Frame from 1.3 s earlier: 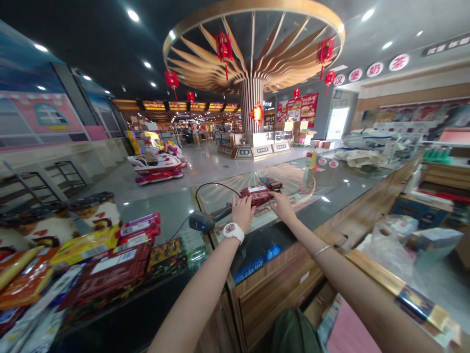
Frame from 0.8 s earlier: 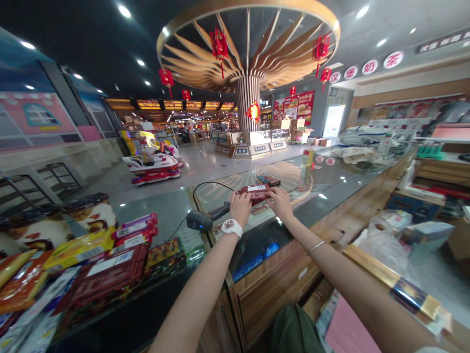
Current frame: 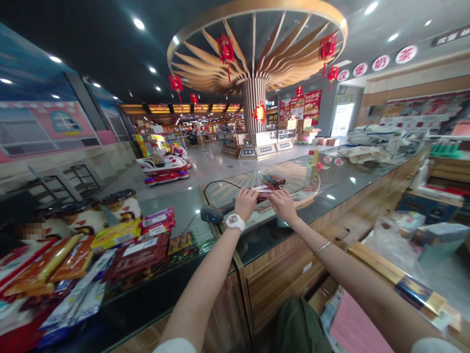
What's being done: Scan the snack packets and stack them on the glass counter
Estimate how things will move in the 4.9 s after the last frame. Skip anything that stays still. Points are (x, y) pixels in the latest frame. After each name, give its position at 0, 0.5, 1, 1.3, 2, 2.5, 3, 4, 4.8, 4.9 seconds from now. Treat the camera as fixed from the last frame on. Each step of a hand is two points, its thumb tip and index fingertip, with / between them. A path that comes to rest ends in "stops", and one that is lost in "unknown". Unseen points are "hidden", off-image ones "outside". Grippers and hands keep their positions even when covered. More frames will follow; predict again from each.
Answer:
dark red snack packet: (261, 191) (236, 197) (184, 209) (181, 217) (185, 218) (189, 218) (189, 218) (183, 212) (174, 212) (174, 212)
left hand: (257, 199)/(260, 195) (231, 203)/(236, 200) (189, 217)/(193, 213) (194, 227)/(181, 205) (186, 228)/(186, 211) (190, 231)/(190, 212) (189, 230)/(190, 213) (185, 225)/(183, 211) (177, 224)/(175, 211) (177, 224)/(176, 211)
right hand: (270, 198)/(267, 201) (244, 205)/(240, 202) (204, 211)/(193, 206) (199, 216)/(185, 215) (201, 228)/(190, 202) (204, 225)/(193, 208) (202, 225)/(191, 207) (232, 220)/(221, 214) (222, 218)/(218, 207) (221, 219)/(217, 207)

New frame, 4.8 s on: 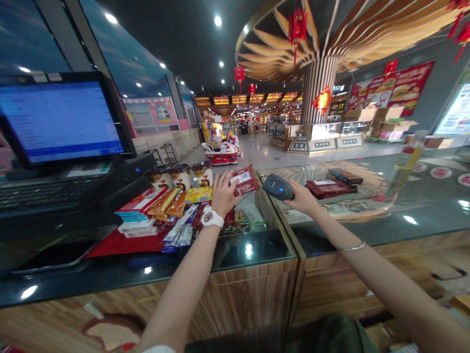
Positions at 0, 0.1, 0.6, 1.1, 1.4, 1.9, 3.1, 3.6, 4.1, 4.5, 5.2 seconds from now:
dark red snack packet: (242, 181) (242, 182) (240, 182) (239, 181) (240, 180) (242, 181) (249, 186) (251, 191) (239, 198) (214, 209) (216, 216)
dark handheld barcode scanner: (283, 188) (283, 189) (283, 189) (282, 189) (280, 190) (272, 188) (271, 193) stops
left hand: (239, 194)/(240, 182) (239, 194)/(240, 182) (237, 195)/(239, 183) (237, 195)/(238, 183) (239, 194)/(239, 182) (241, 193)/(241, 182) (247, 198)/(246, 187) (255, 198)/(253, 188) (234, 206)/(239, 200) (205, 219)/(211, 217) (207, 236)/(212, 225)
right hand: (280, 199)/(277, 187) (280, 199)/(277, 187) (279, 199)/(277, 187) (279, 200)/(276, 187) (280, 199)/(275, 190) (276, 194)/(270, 184) (265, 197)/(258, 177) (263, 192)/(254, 188) (249, 202)/(245, 200) (223, 215)/(222, 214) (229, 231)/(219, 223)

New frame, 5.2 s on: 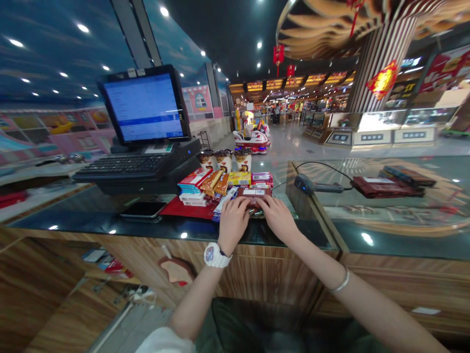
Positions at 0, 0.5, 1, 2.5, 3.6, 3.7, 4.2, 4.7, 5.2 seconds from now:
dark red snack packet: (379, 185) (379, 185) (379, 185) (379, 185) (379, 185) (380, 176) (391, 175) (361, 168) (296, 160)
left hand: (247, 211)/(251, 203) (251, 220)/(248, 205) (254, 221)/(250, 204) (350, 204)/(356, 194) (367, 186)/(371, 178) (367, 186)/(371, 180) (372, 180)/(378, 178) (339, 176)/(348, 172) (295, 171)/(289, 157)
right hand: (266, 211)/(257, 202) (266, 217)/(259, 208) (266, 217)/(260, 206) (378, 201)/(375, 183) (388, 191)/(385, 179) (390, 191)/(386, 180) (398, 187)/(387, 176) (365, 177)/(354, 169) (306, 169)/(296, 164)

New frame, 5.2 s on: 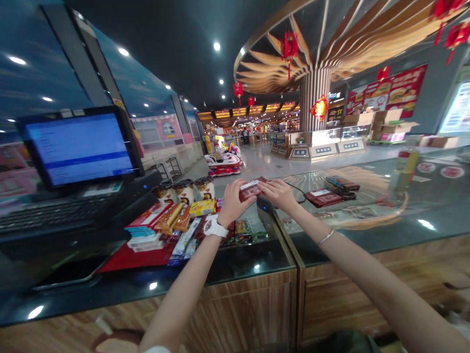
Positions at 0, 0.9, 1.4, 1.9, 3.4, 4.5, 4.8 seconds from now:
dark red snack packet: (251, 188) (250, 188) (254, 196) (251, 195) (232, 182) (232, 189) (232, 189)
dark handheld barcode scanner: (267, 205) (267, 205) (267, 205) (267, 205) (267, 190) (263, 190) (262, 191)
left hand: (254, 197)/(247, 184) (247, 202)/(245, 183) (249, 210)/(252, 195) (246, 208)/(249, 193) (231, 197)/(227, 184) (230, 201)/(230, 190) (230, 201)/(230, 189)
right hand: (265, 193)/(256, 189) (261, 198)/(257, 182) (260, 193)/(259, 190) (274, 192)/(268, 190) (273, 200)/(268, 191) (269, 199)/(264, 191) (269, 199)/(263, 190)

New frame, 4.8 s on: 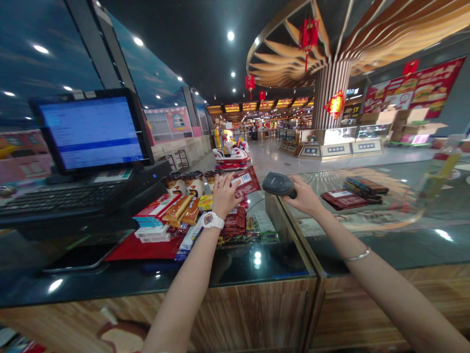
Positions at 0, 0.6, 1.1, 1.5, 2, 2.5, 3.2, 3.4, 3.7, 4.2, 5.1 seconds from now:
dark red snack packet: (243, 182) (245, 182) (252, 184) (255, 186) (257, 187) (263, 198) (231, 210) (225, 211) (224, 214) (225, 218) (227, 208)
dark handheld barcode scanner: (283, 185) (282, 192) (288, 200) stops
left hand: (241, 195)/(241, 183) (243, 195)/(242, 182) (247, 198)/(248, 184) (250, 200)/(251, 186) (252, 201)/(254, 187) (260, 211)/(262, 195) (226, 224)/(229, 208) (221, 223)/(222, 213) (220, 227)/(220, 219) (218, 229)/(220, 221) (223, 223)/(224, 219)
right hand: (284, 196)/(278, 186) (285, 201)/(278, 192) (295, 204)/(283, 196) (294, 207)/(284, 201) (297, 203)/(282, 193) (271, 209)/(265, 186) (233, 225)/(233, 201) (228, 224)/(230, 203) (227, 227)/(229, 209) (230, 227)/(227, 214) (238, 230)/(229, 216)

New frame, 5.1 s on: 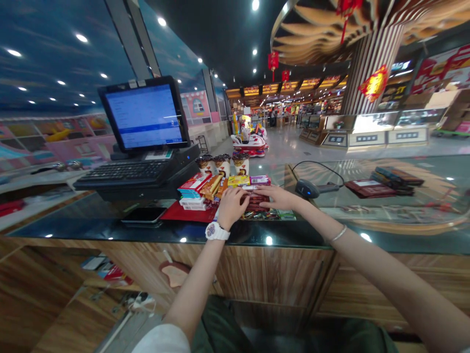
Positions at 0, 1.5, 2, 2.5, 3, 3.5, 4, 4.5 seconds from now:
dark red snack packet: (369, 187) (369, 187) (365, 180) (368, 179) (367, 174) (318, 170) (295, 170) (296, 167)
left hand: (249, 197)/(249, 195) (372, 194)/(374, 182) (368, 192)/(371, 186) (370, 187)/(374, 187) (370, 190)/(373, 185) (320, 183)/(319, 169) (298, 182)/(289, 173) (293, 180)/(290, 169)
right hand: (261, 204)/(253, 192) (380, 193)/(372, 177) (378, 192)/(375, 181) (380, 190)/(370, 181) (380, 185)/(370, 177) (330, 176)/(320, 172) (305, 177)/(296, 174) (302, 179)/(299, 165)

